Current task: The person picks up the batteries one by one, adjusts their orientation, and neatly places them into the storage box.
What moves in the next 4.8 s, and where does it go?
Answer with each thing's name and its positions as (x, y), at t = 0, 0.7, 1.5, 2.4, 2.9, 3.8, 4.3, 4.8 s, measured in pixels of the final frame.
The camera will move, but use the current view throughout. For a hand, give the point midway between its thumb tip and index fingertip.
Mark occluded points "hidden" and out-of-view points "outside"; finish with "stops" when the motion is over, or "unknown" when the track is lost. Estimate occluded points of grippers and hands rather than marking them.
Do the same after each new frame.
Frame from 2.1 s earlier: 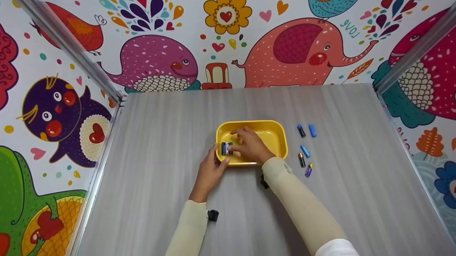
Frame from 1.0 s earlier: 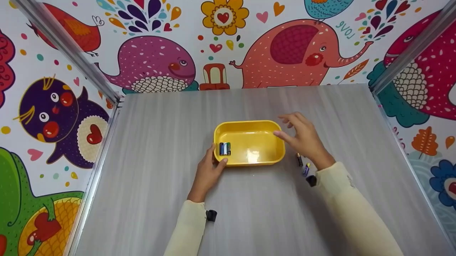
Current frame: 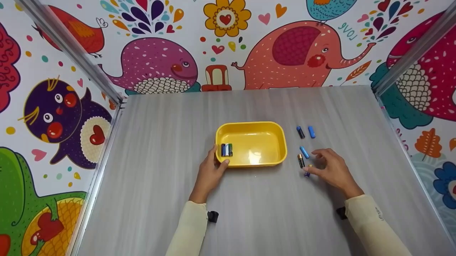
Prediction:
purple battery with yellow tip: (308, 173) (309, 170) (310, 169) (309, 169) (308, 169) (293, 152) (275, 144) (258, 139)
right hand: (307, 164) (308, 173) (307, 175) (307, 174) (306, 173) (291, 158) (275, 149) (258, 143)

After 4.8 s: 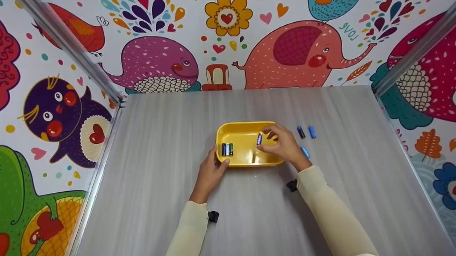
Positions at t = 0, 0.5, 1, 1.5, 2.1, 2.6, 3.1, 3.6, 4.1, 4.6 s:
purple battery with yellow tip: (259, 139) (248, 139) (241, 141) (235, 144) (236, 145) (236, 147) stops
right hand: (259, 143) (247, 142) (240, 145) (234, 147) (235, 150) (235, 151) (235, 152) (235, 153) (234, 153) (233, 150)

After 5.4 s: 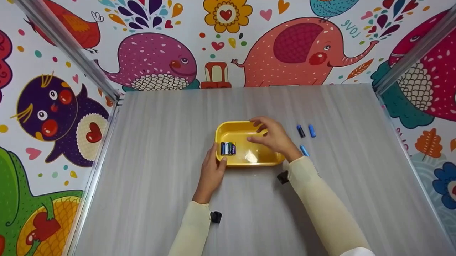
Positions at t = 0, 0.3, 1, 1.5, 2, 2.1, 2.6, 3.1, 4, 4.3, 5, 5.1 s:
black and gold battery: (301, 160) (301, 160) (301, 160) (301, 160) (301, 160) (301, 160) (301, 160) (301, 159) (302, 158) (301, 156) (290, 145) (284, 143)
right hand: (248, 133) (274, 122) (303, 144) (300, 156) (299, 160) (298, 161) (299, 164) (299, 164) (299, 164) (299, 162) (287, 150) (282, 147)

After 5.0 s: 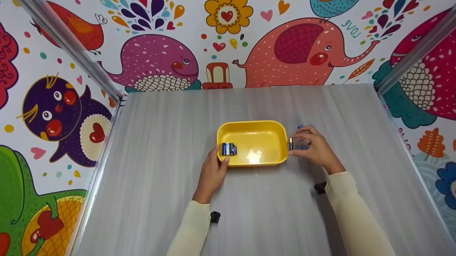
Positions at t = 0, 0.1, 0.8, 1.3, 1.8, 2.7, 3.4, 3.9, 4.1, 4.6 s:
black and gold battery: (291, 144) (285, 142) (252, 140) (240, 142) (239, 145) stops
right hand: (289, 150) (283, 147) (250, 145) (238, 147) (236, 150) (237, 152) (236, 152) (236, 152) (236, 152) (237, 142)

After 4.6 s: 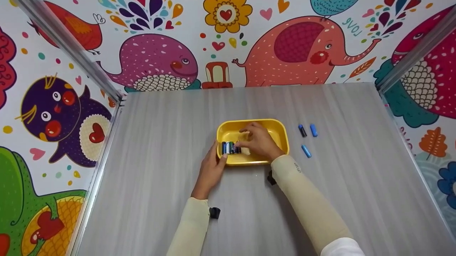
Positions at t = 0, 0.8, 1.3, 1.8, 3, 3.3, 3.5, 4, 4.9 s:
light blue battery: (306, 151) (306, 151) (306, 151) (306, 151) (306, 151) (306, 151) (305, 152) (302, 146) (265, 137)
right hand: (237, 142) (285, 121) (302, 140) (302, 152) (302, 156) (302, 156) (302, 157) (298, 151) (262, 141)

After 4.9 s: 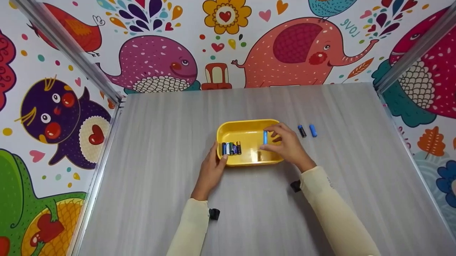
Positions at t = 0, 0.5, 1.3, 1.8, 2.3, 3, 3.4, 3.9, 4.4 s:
light blue battery: (265, 137) (249, 139) (244, 142) (244, 141) (244, 144) stops
right hand: (261, 142) (247, 144) (241, 147) (241, 146) (241, 149) (240, 150) (240, 151) (240, 149) (242, 141)

